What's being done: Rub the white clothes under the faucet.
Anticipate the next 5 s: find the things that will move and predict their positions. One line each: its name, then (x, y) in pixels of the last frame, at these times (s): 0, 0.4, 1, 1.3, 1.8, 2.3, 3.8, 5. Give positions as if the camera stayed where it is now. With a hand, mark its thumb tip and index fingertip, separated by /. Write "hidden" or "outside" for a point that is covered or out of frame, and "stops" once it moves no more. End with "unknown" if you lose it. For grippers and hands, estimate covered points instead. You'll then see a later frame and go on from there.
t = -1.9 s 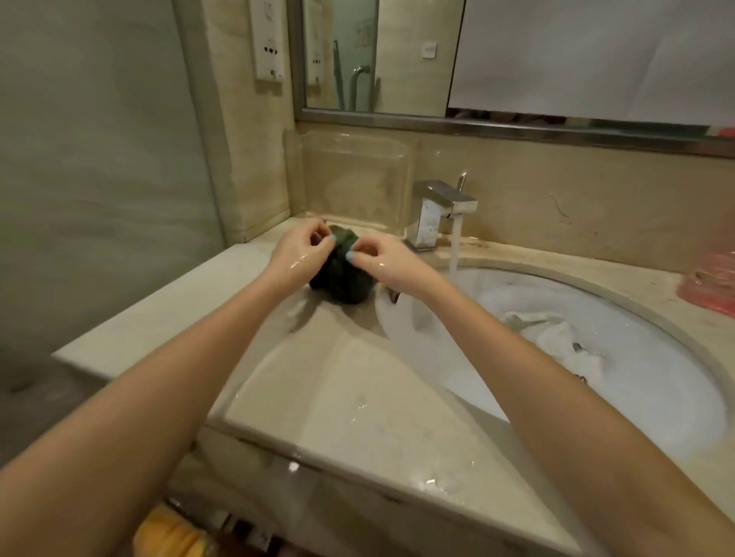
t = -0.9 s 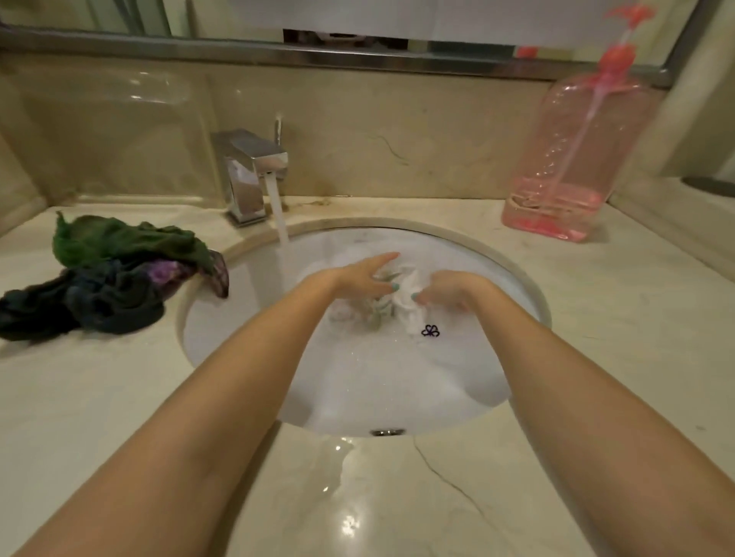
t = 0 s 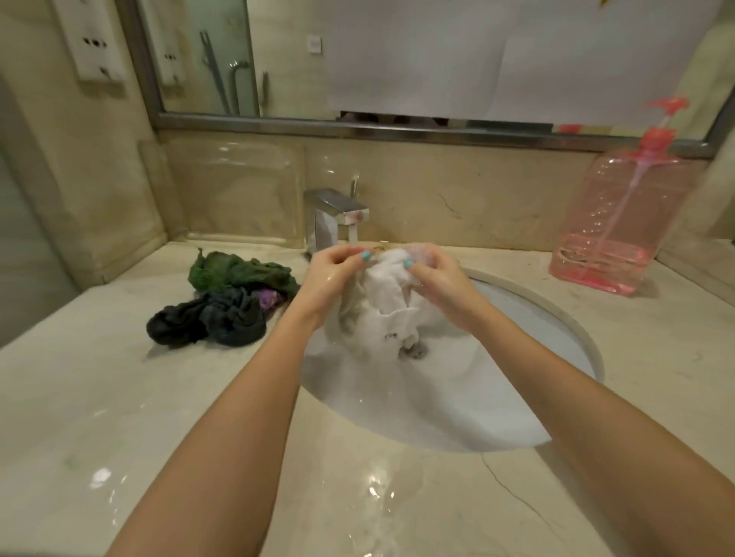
white cloth with black flower motif: (390, 296) (360, 301) (373, 300) (411, 293) (381, 301) (349, 298) (359, 309) (363, 314)
off-white greenish patterned cloth: (357, 312) (347, 337) (352, 342) (332, 345) stops
left hand: (368, 255)/(374, 252) (346, 281)/(343, 269) (351, 265)/(352, 270) (383, 264)/(384, 269) (363, 266)/(349, 270) (325, 257)/(324, 259) (373, 281)/(369, 290) (360, 254)/(374, 266)
right hand: (404, 269)/(398, 258) (372, 276)/(361, 272) (380, 284)/(377, 286) (412, 260)/(402, 261) (382, 258)/(386, 275) (346, 254)/(340, 268) (385, 260)/(379, 250) (380, 257)/(371, 274)

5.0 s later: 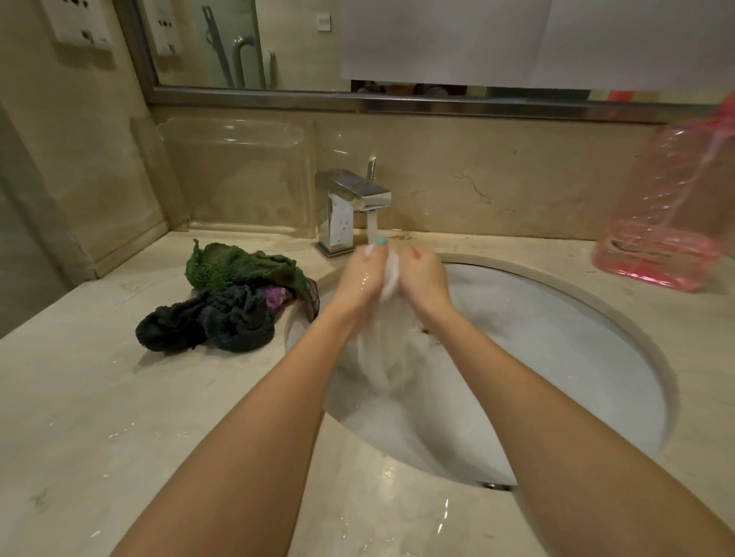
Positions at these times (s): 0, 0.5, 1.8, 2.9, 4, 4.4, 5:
white cloth with black flower motif: (388, 316) (386, 335) (392, 342) (376, 297) (373, 298) (392, 283) (402, 303)
left hand: (380, 244)/(396, 257) (378, 291)/(370, 267) (371, 297)/(367, 300) (346, 232)/(351, 234) (339, 230)/(347, 234) (364, 237)/(373, 252) (395, 249)/(403, 261)
right hand: (403, 247)/(393, 266) (409, 316)/(428, 319) (415, 346)/(417, 348) (393, 251)/(382, 254) (390, 266)/(388, 281) (425, 227)/(412, 232) (410, 240)/(402, 256)

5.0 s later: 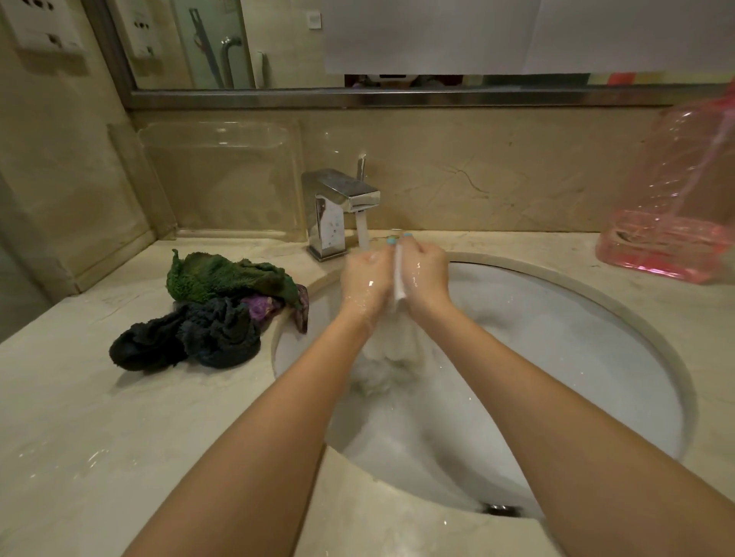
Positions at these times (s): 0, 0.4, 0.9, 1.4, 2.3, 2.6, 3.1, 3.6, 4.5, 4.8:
white cloth with black flower motif: (396, 308) (368, 308) (376, 330) (367, 301) (396, 320) (399, 311) (464, 244) (547, 278) (511, 311) (449, 293)
left hand: (386, 251)/(395, 263) (324, 233)/(335, 239) (403, 293)/(377, 299) (337, 235)/(342, 234) (376, 240)/(387, 268) (383, 228)/(394, 251) (429, 168)/(447, 194) (575, 254)/(546, 268) (528, 296)/(517, 305) (426, 254)/(428, 263)
right hand: (402, 241)/(394, 258) (388, 255)/(388, 284) (384, 271)/(379, 274) (378, 303)/(376, 314) (403, 236)/(395, 262) (420, 239)/(414, 261) (489, 222)/(439, 247) (559, 245)/(519, 275) (529, 262)/(533, 270) (490, 246)/(499, 274)

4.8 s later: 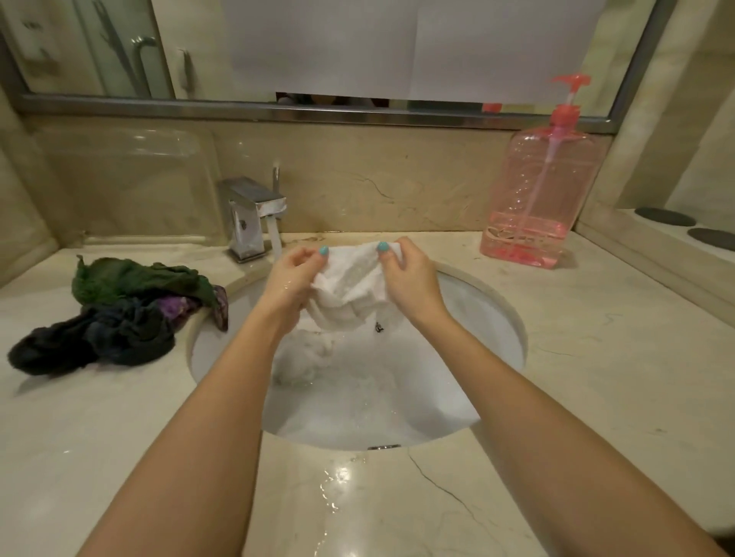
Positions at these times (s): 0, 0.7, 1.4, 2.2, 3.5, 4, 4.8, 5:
white cloth with black flower motif: (350, 285) (359, 311) (287, 306) (304, 322) (318, 300) (284, 300) (293, 314) (281, 326)
left hand: (330, 252)/(332, 259) (345, 252)/(338, 273) (236, 257)/(246, 266) (294, 245)/(299, 272) (308, 286)/(299, 281) (249, 244)/(259, 258) (282, 240)/(282, 261) (269, 259)/(278, 263)
right hand: (381, 244)/(389, 266) (359, 242)/(352, 262) (293, 251)/(285, 257) (297, 252)/(294, 270) (329, 229)/(325, 217) (297, 246)/(293, 253) (300, 244)/(296, 259) (268, 247)/(268, 266)

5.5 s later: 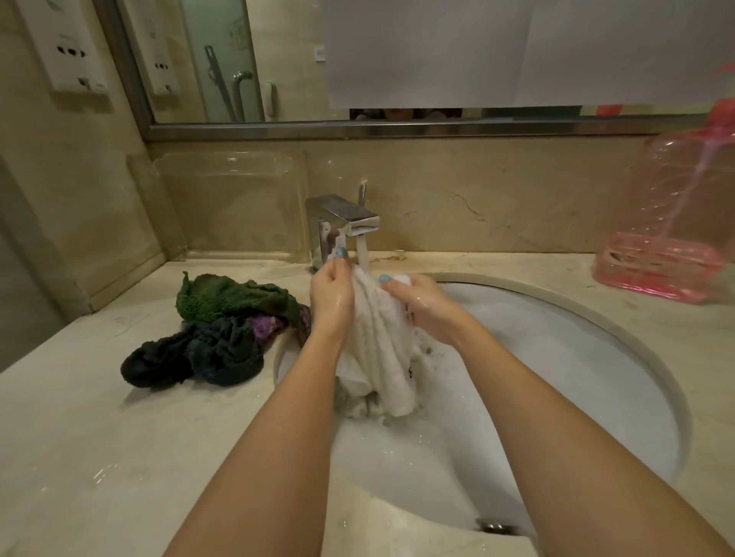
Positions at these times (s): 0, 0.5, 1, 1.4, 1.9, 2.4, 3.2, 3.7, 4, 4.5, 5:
white cloth with black flower motif: (374, 339) (373, 333) (380, 344) (379, 348) (395, 343) (369, 332) (363, 338) (388, 348) (371, 350) (360, 356) (367, 345)
left hand: (342, 253)/(348, 278) (337, 258)/(351, 274) (359, 263)/(371, 281) (362, 259)/(372, 283) (414, 281)/(404, 302) (341, 255)/(351, 260) (337, 258)/(343, 266) (384, 253)/(395, 276) (364, 268)/(376, 276) (349, 271)/(356, 278) (340, 258)/(338, 267)
right hand: (378, 275)/(377, 294) (373, 252)/(365, 262) (379, 263)/(375, 286) (384, 267)/(374, 290) (420, 232)/(425, 259) (398, 315)/(392, 319) (365, 273)/(350, 287) (405, 245)/(395, 266) (381, 256)/(372, 280) (359, 265)/(359, 291) (369, 302)/(373, 313)

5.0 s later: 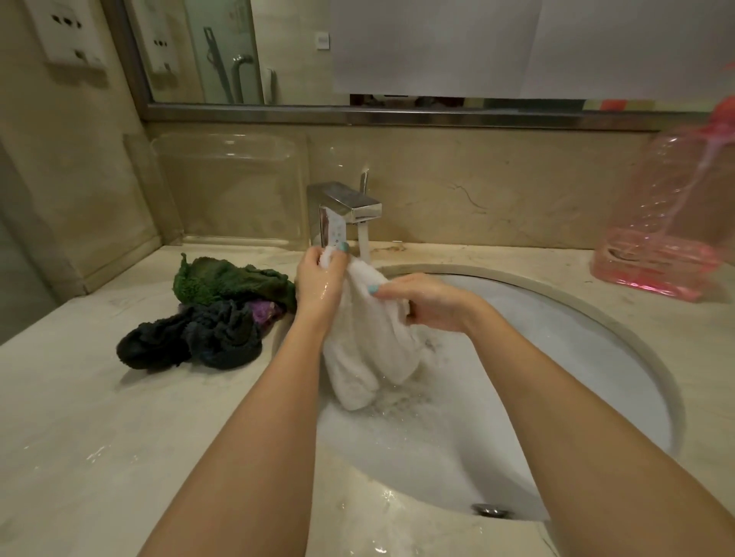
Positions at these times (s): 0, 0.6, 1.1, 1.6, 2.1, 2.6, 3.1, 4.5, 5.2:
white cloth with black flower motif: (365, 333) (385, 326) (364, 312) (367, 334) (373, 318) (375, 294) (358, 318) (361, 327) (363, 323)
left hand: (341, 246)/(338, 255) (376, 260)/(378, 287) (324, 237)/(337, 258) (346, 259)/(360, 265) (341, 238)/(358, 249) (365, 265)/(350, 246) (330, 243)/(334, 249) (350, 259)/(363, 264) (351, 245)/(351, 250)
right hand: (369, 290)/(372, 302) (400, 239)/(400, 265) (362, 248)/(350, 265) (358, 258)/(362, 279) (383, 273)/(373, 295) (402, 247)/(390, 259) (355, 254)/(357, 281) (367, 253)/(361, 275) (380, 277)/(380, 287)

